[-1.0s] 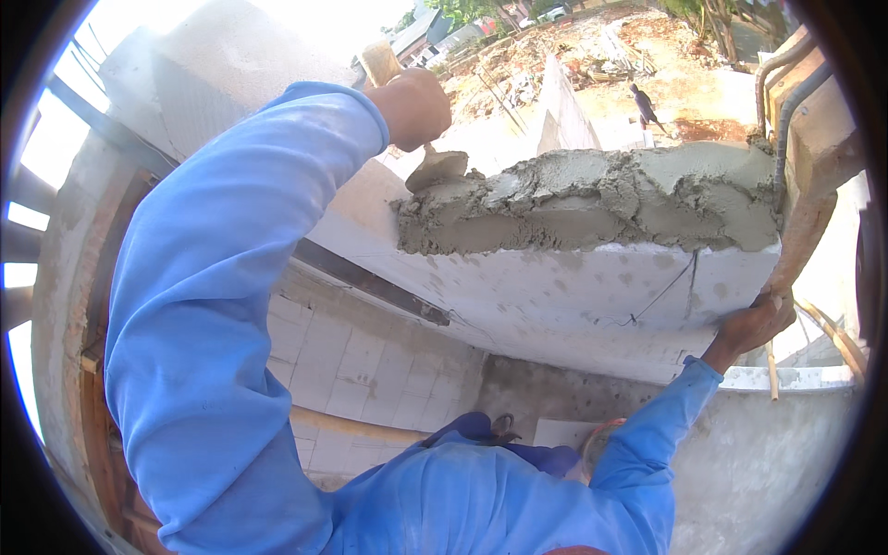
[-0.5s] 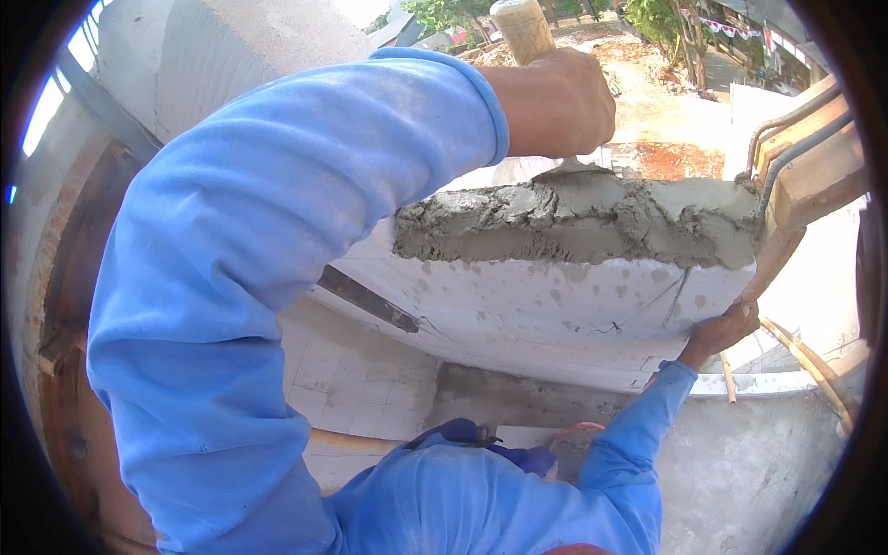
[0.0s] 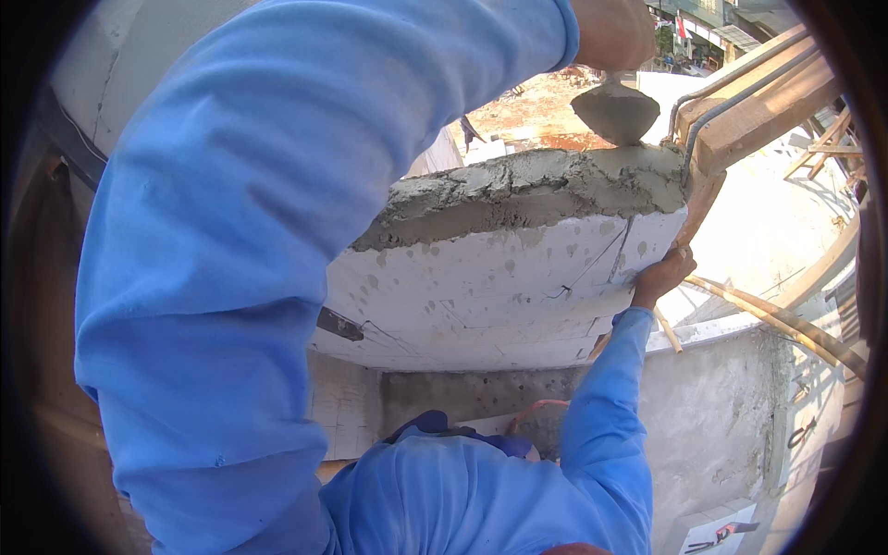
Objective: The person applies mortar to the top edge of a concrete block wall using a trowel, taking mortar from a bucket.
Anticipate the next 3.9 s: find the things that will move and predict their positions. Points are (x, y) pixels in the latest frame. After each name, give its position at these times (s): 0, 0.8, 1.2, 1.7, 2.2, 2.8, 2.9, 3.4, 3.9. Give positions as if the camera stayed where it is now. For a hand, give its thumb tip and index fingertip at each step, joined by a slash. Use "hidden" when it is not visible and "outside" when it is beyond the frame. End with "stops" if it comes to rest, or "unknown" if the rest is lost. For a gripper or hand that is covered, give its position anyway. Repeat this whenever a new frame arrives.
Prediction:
metal trowel with wooden handle: (613, 89) (415, 302) (389, 305) (458, 376) (475, 159) (307, 252) (304, 261) (413, 370) hidden
left hand: (599, 62)/(604, 60) (408, 335)/(413, 333) (394, 331)/(399, 345) (435, 382)/(439, 366) (405, 170)/(414, 144) (257, 269)/(261, 259) (258, 283)/(261, 272) (404, 387)/(399, 373) (408, 395)/(413, 388)
right hand: (678, 249)/(674, 240) (613, 385)/(620, 374) (584, 409)/(583, 403) (541, 480)/(554, 471) (557, 418)/(559, 420) (557, 443)/(558, 443) (564, 437)/(565, 438) (553, 464)/(561, 456) (482, 504)/(479, 504)

